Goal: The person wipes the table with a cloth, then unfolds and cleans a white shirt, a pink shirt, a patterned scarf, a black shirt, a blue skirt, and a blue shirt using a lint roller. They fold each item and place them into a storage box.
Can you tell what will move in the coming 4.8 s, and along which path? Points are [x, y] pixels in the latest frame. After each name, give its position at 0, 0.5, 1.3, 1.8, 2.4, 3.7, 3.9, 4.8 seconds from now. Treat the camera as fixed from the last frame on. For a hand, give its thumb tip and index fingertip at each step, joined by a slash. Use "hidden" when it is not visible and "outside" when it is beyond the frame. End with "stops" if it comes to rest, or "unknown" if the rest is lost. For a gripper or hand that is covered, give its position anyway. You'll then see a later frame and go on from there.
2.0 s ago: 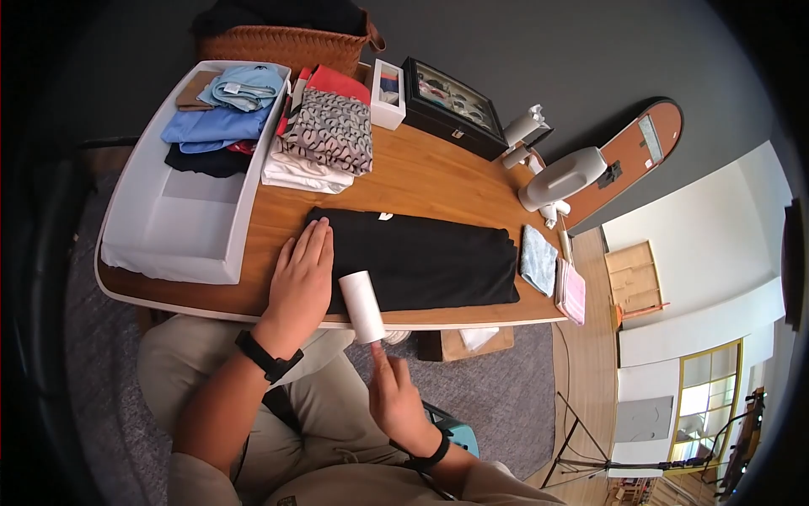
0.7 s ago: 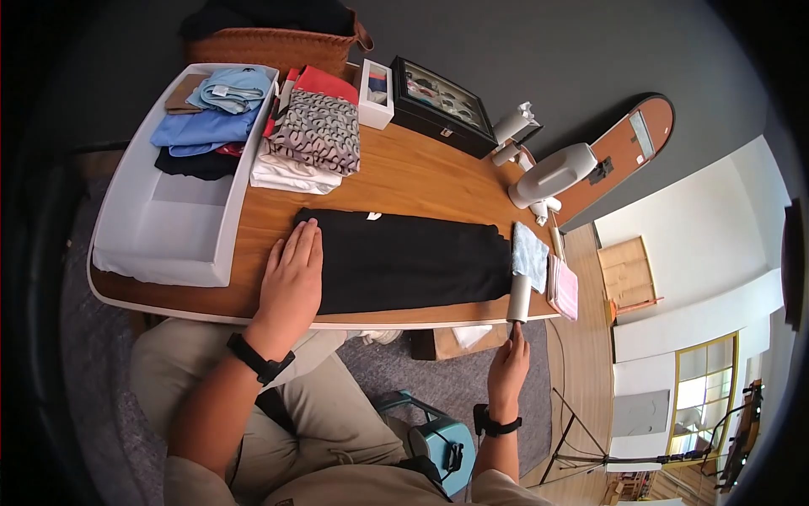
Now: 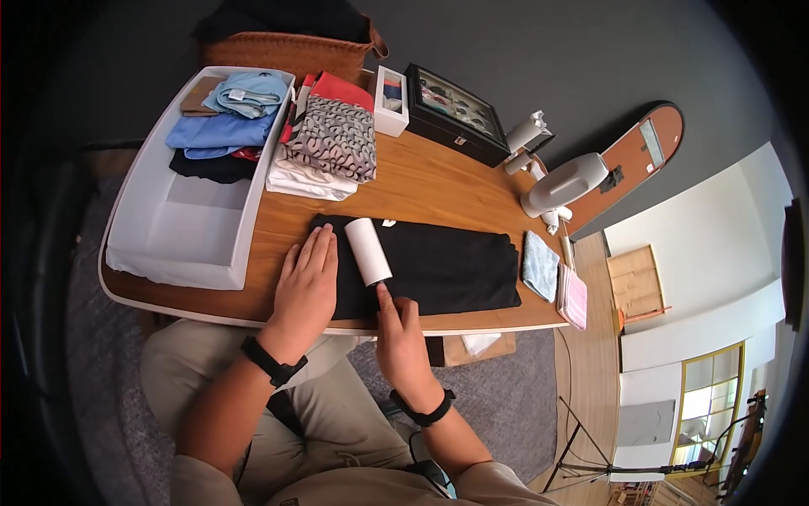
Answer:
white lint roller: [368, 252] [488, 245] [436, 236] [495, 248] [462, 237] [402, 280] [402, 289] [366, 306]
right hand: [383, 318]/[383, 286] [487, 287]/[492, 265] [449, 290]/[450, 264] [496, 285]/[498, 266] [466, 279]/[468, 260] [423, 344]/[425, 316] [422, 349]/[425, 322] [381, 381]/[382, 348]

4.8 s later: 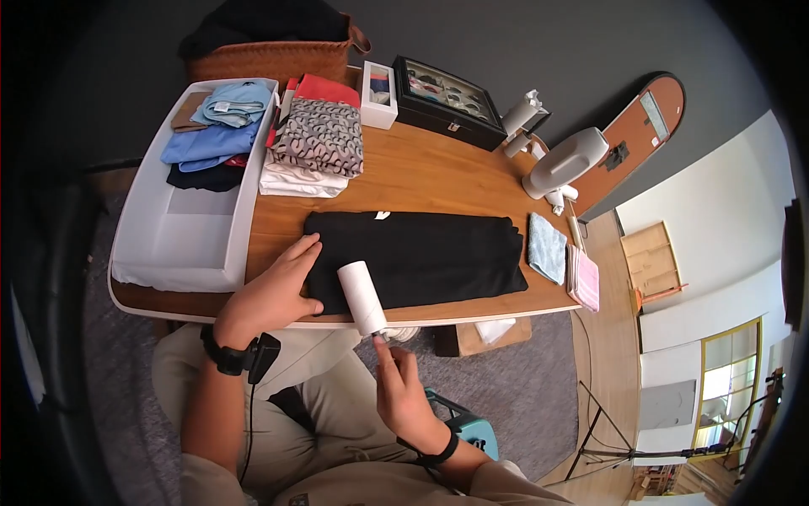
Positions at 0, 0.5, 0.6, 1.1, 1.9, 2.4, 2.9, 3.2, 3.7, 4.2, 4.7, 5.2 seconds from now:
white lint roller: [362, 299] [491, 275] [512, 278] [544, 246] [604, 254] [563, 211] [369, 251] [381, 250] [501, 243] [464, 252] [505, 249] [421, 236]
black printed shirt: [417, 259] [417, 259] [417, 259] [430, 258] [448, 292] [425, 262] [419, 259] stops
right hand: [381, 373]/[378, 339] [485, 334]/[494, 304] [503, 330]/[513, 304] [528, 286]/[536, 284] [562, 289]/[572, 289] [525, 257]/[529, 251] [390, 330]/[394, 289] [401, 325]/[400, 282] [497, 296]/[504, 266] [467, 310]/[471, 281] [501, 299]/[509, 274] [435, 308]/[438, 274]

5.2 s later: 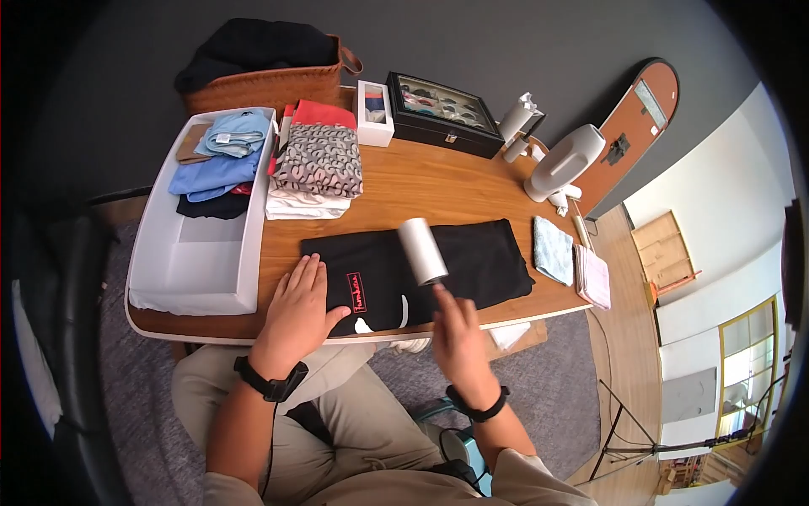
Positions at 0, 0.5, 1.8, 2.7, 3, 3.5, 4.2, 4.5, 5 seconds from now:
white lint roller: [422, 250] [388, 250] [426, 283] [404, 319] [503, 286] [556, 265] [524, 189] [520, 195] [518, 196]
left hand: [341, 307]/[318, 263] [321, 296]/[310, 273] [316, 311]/[309, 272] [315, 312]/[308, 272] [314, 312]/[308, 271] [315, 312]/[308, 272] [326, 297]/[307, 257] [328, 291]/[308, 253] [363, 339]/[356, 281]
right hand: [441, 319]/[440, 286] [411, 313]/[408, 280] [436, 348]/[439, 312] [427, 382]/[424, 350] [501, 341]/[508, 313] [554, 309]/[559, 291] [547, 166]/[558, 159] [540, 164]/[552, 160] [503, 223]/[522, 227]

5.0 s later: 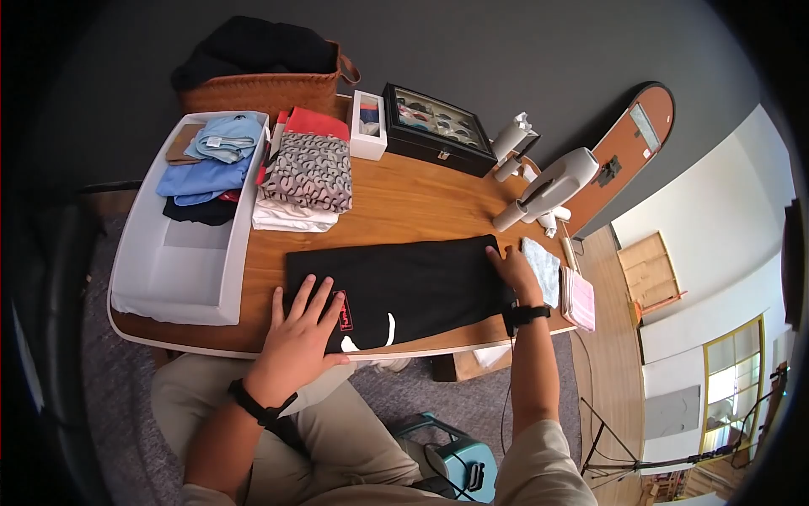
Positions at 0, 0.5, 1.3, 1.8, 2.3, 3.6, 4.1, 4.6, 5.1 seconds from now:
black printed shirt: [404, 292] [403, 296] [412, 308] [412, 305] [407, 312] [413, 305] [413, 307] [387, 300] [376, 301]
left hand: [345, 358]/[340, 300] [308, 332]/[337, 303] [313, 321]/[310, 302] [333, 324]/[324, 279] [337, 326]/[339, 283] [383, 347]/[375, 299] [384, 326]/[383, 300] [375, 321]/[372, 292] [383, 340]/[389, 322]
right hand: [491, 245]/[510, 248] [498, 277]/[493, 260] [510, 279]/[509, 268] [511, 289]/[514, 279] [492, 293]/[500, 272] [511, 309]/[517, 306] [478, 309]/[493, 282] [448, 297]/[459, 273] [396, 317]/[404, 275]

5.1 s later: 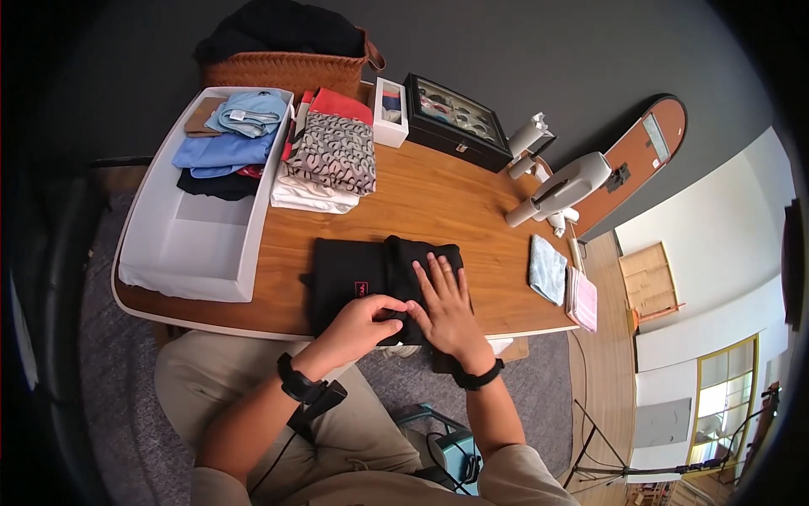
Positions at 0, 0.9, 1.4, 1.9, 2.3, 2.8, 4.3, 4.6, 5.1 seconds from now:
black printed shirt: [394, 285] [426, 292] [425, 294] [431, 298] [434, 307] [423, 295] [422, 317] stops
left hand: [400, 324]/[406, 307] [393, 351]/[409, 307] [338, 327]/[340, 308] [331, 307]/[342, 289] [325, 255]/[317, 242] [341, 284]/[336, 250] [355, 377]/[365, 374] [353, 390]/[358, 385] [373, 343]/[373, 297]
right hand: [413, 302]/[424, 260] [531, 288]/[533, 280] [527, 310]/[552, 292] [530, 329]/[533, 308] [559, 275]/[555, 284] [522, 288]/[535, 262] [536, 315]/[526, 334] [517, 327]/[518, 341] [494, 313]/[496, 284]

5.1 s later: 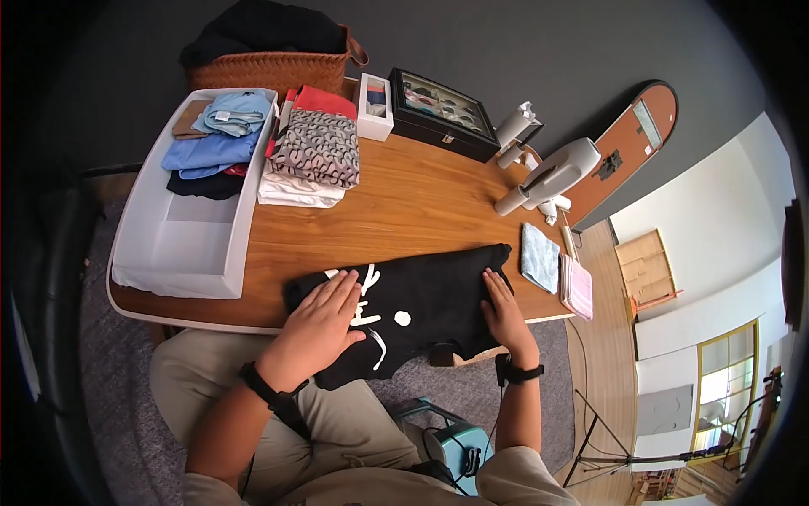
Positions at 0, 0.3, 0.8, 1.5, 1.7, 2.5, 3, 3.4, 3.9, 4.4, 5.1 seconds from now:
white lint roller: [511, 201] [511, 201] [511, 201] [515, 234] [453, 260] [524, 253] [492, 259] [435, 268] [444, 262] [474, 252] [490, 247]
left hand: [362, 334]/[360, 288] [352, 307]/[346, 258] [357, 330]/[363, 284] stops
right hand: [485, 301]/[485, 273] [482, 279]/[479, 253] [540, 178]/[533, 156] [512, 285]/[520, 270] [470, 318]/[477, 287] [512, 308]/[522, 280] [497, 311]/[502, 283] [458, 324]/[458, 293] [461, 320]/[463, 288] [481, 308]/[485, 279] [497, 295]/[503, 271]

